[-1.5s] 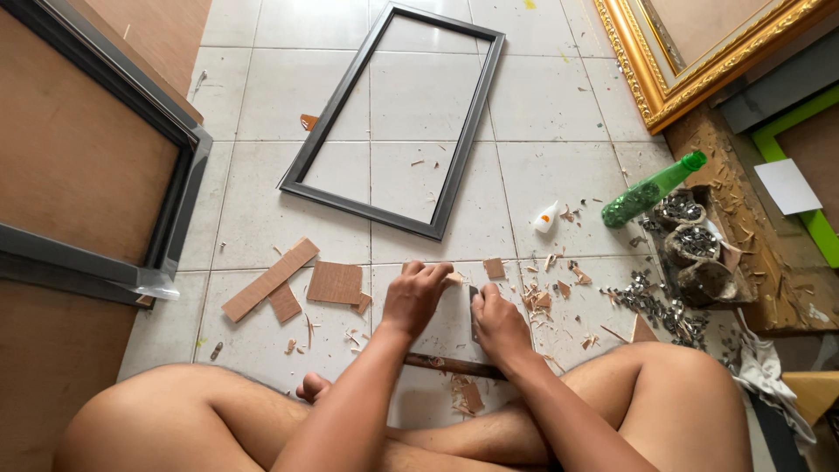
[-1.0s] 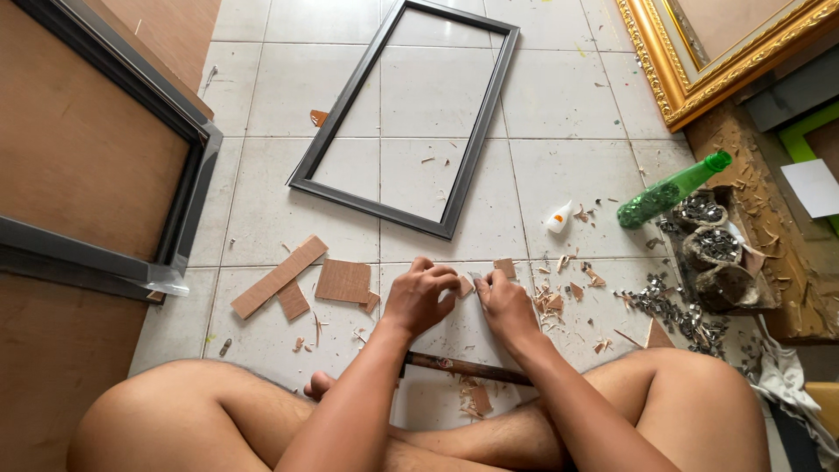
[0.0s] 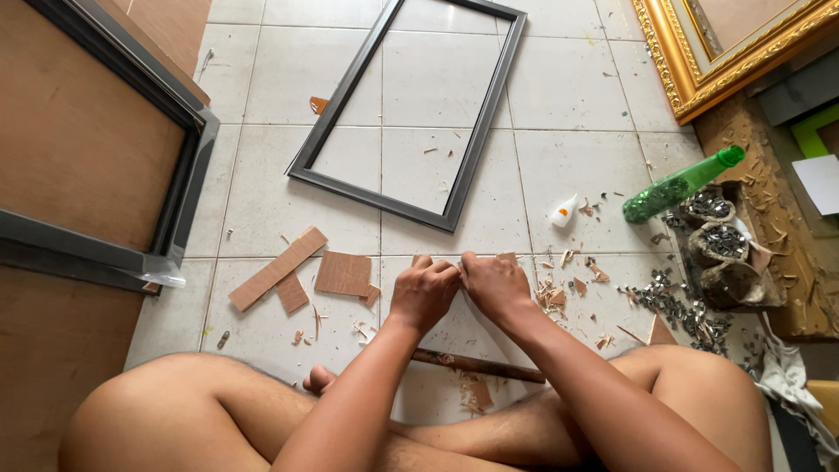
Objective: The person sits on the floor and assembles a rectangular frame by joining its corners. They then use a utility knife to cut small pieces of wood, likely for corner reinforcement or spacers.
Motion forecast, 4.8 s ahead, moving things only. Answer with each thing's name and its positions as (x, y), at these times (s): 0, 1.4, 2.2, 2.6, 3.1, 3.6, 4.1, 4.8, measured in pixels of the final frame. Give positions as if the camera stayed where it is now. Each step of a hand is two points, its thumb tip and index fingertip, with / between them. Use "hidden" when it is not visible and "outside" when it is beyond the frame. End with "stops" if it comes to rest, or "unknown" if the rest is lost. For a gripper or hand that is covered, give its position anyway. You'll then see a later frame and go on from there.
metal utility knife blade: hidden (478, 276) hidden hidden (493, 330) stops
small brown plywood piece: hidden (465, 259) (463, 256) (466, 261) (471, 267) (475, 278) (473, 283) (477, 276)
left hand: (456, 280)/(453, 283) (442, 265)/(456, 251) (455, 271)/(456, 273) (462, 269)/(458, 271) (459, 269)/(467, 260) (468, 281)/(471, 277) (466, 286)/(466, 282) (474, 279)/(468, 275)
right hand: (463, 265)/(468, 273) (480, 278)/(485, 285) (467, 256)/(477, 266) (465, 263)/(471, 274) (488, 297)/(495, 307) (483, 281)/(482, 277) stops

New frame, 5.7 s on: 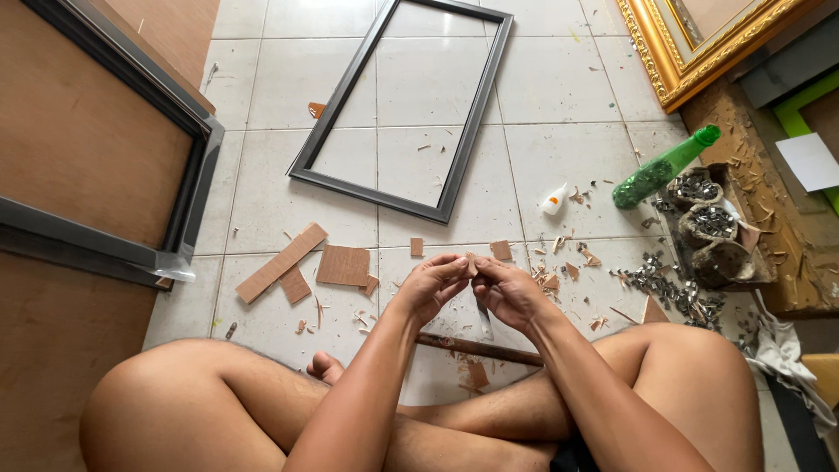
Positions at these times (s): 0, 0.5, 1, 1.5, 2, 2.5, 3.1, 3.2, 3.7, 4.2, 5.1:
metal utility knife blade: (484, 316) (484, 316) (485, 316) (471, 300) hidden hidden (456, 268) hidden hidden hidden hidden
small brown plywood piece: (471, 265) (466, 269) (446, 263) (446, 268) (449, 268) (450, 270) (451, 272) (451, 271) hidden hidden (454, 276)
left hand: (469, 257)/(466, 257) (461, 268)/(456, 262) (438, 264)/(440, 260) (435, 273)/(441, 274) (436, 272)/(438, 276) (435, 278)/(439, 278) (439, 279)/(440, 280) (441, 279)/(441, 278) (443, 278)/(440, 280) (440, 280)/(442, 280) (440, 278)/(449, 271)
right hand: (475, 259)/(471, 261) (481, 270)/(463, 258) (477, 298)/(482, 286) (479, 306)/(481, 306) (450, 260)/(459, 265) (447, 269)/(450, 277) (457, 271)/(463, 280) (451, 266)/(460, 274) (446, 266)/(456, 274) (452, 281)/(453, 283) (469, 286)/(471, 269)

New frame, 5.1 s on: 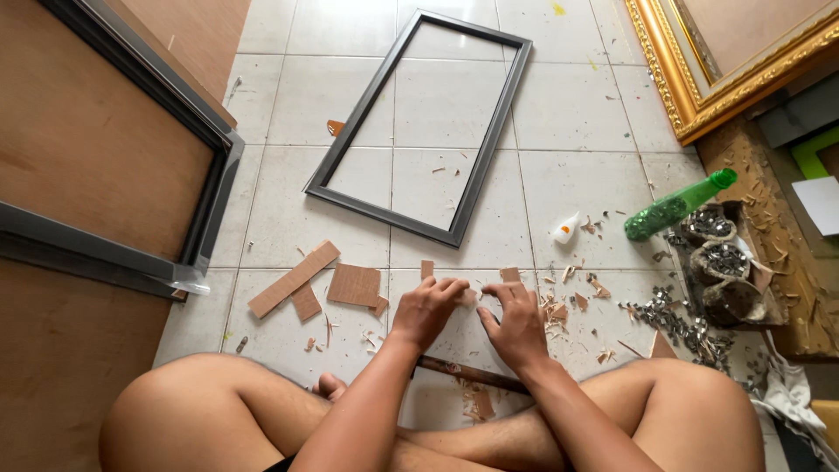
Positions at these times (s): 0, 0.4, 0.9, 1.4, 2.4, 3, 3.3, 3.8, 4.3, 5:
small brown plywood piece: (467, 298) (471, 296) (478, 298) (482, 295) (479, 297) (477, 294) (482, 292) (479, 293) (475, 294) (484, 289)
left hand: (452, 300)/(462, 293) (468, 318)/(471, 299) (480, 300)/(469, 295) (477, 299)/(475, 282) (474, 290)/(477, 295) (475, 294)/(475, 294) (475, 289)/(475, 292) (473, 297)/(474, 295) (473, 293)/(474, 294) (480, 312)/(482, 287)
right hand: (481, 309)/(484, 292) (478, 303)/(476, 288) (482, 306)/(473, 291) (485, 299)/(482, 301) (479, 302)/(482, 298) (481, 295)/(477, 292) (491, 290)/(486, 291) (480, 298)/(481, 297) (478, 298)/(476, 296) (492, 295)/(485, 289)

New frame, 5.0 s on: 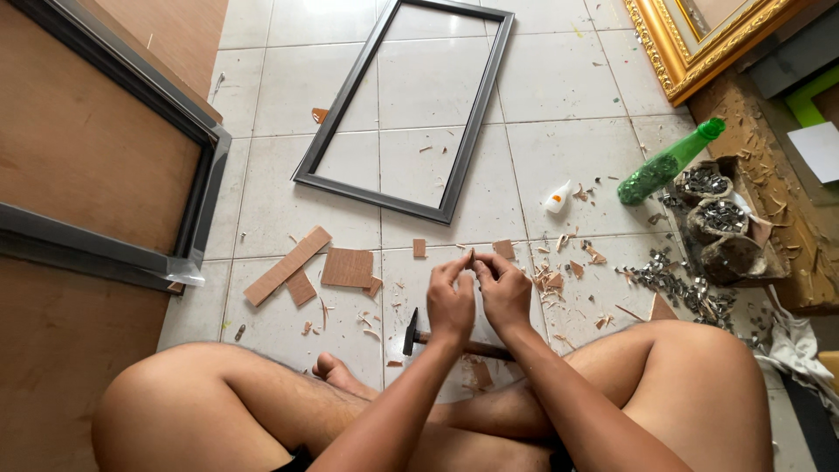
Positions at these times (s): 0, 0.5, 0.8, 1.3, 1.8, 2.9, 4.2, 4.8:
metal utility knife blade: hidden hidden hidden (491, 288) (481, 272) hidden hidden hidden
small brown plywood piece: (469, 257) (464, 262) (449, 267) (452, 271) (456, 267) (448, 266) hidden hidden
left hand: (465, 278)/(468, 255) (465, 266)/(453, 256) (448, 270)/(440, 258) (440, 279)/(446, 280) (449, 284)/(458, 279) (446, 276)/(445, 276) stops
right hand: (478, 263)/(472, 257) (474, 262)/(468, 253) (493, 309)/(493, 286) (496, 302)/(497, 284) (485, 278)/(488, 278) (448, 264)/(460, 268) (453, 262)/(462, 267) (461, 268)/(464, 274)

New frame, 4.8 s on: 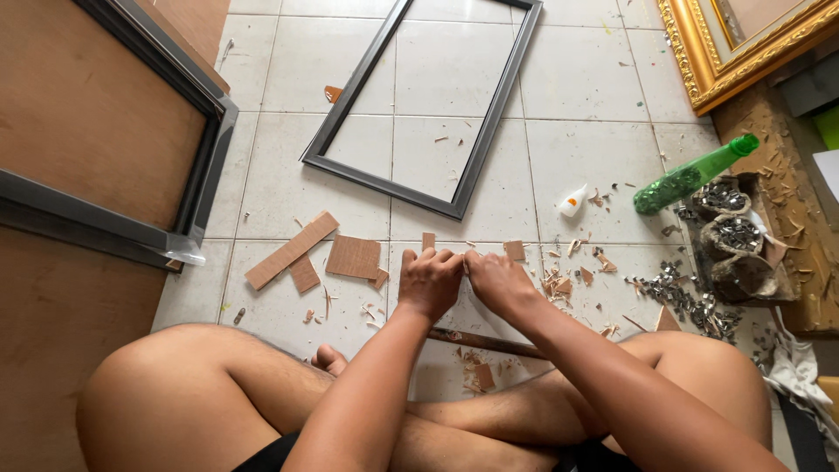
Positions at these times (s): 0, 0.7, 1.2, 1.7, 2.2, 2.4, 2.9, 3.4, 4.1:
metal utility knife blade: hidden hidden hidden (492, 293) (511, 327) stops
right hand: (473, 265)/(475, 271) (466, 256)/(474, 262) (467, 269)/(471, 273) (497, 295)/(505, 302) (475, 272)/(475, 269) (479, 272)/(474, 267) (480, 275)/(474, 269) (486, 269)/(484, 263) (475, 268)/(477, 266)

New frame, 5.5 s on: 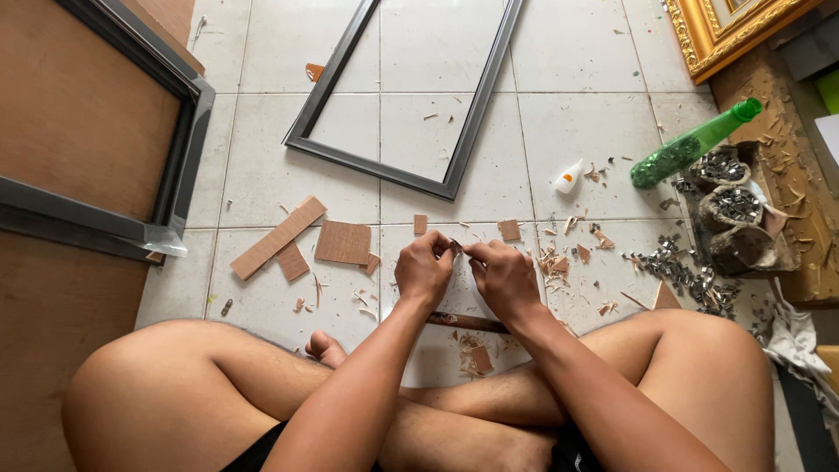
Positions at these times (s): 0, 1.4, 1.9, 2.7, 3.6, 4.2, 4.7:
metal utility knife blade: (463, 250) (465, 248) (461, 255) hidden (489, 272) (475, 249) (469, 252)
small brown plywood piece: (454, 248) (449, 248) (453, 254) (469, 256) (458, 251) stops
left hand: (450, 252)/(451, 252) (452, 251)/(454, 250) (452, 256)/(453, 256) (467, 256)/(474, 251) (456, 243)/(460, 256) (452, 251)/(457, 257) (450, 254)/(457, 260)
right hand: (474, 259)/(466, 254) (477, 263)/(469, 253) (474, 268)/(465, 260) (484, 249)/(479, 252) (498, 285)/(500, 267) (484, 264)/(482, 254) (483, 267)/(476, 258)

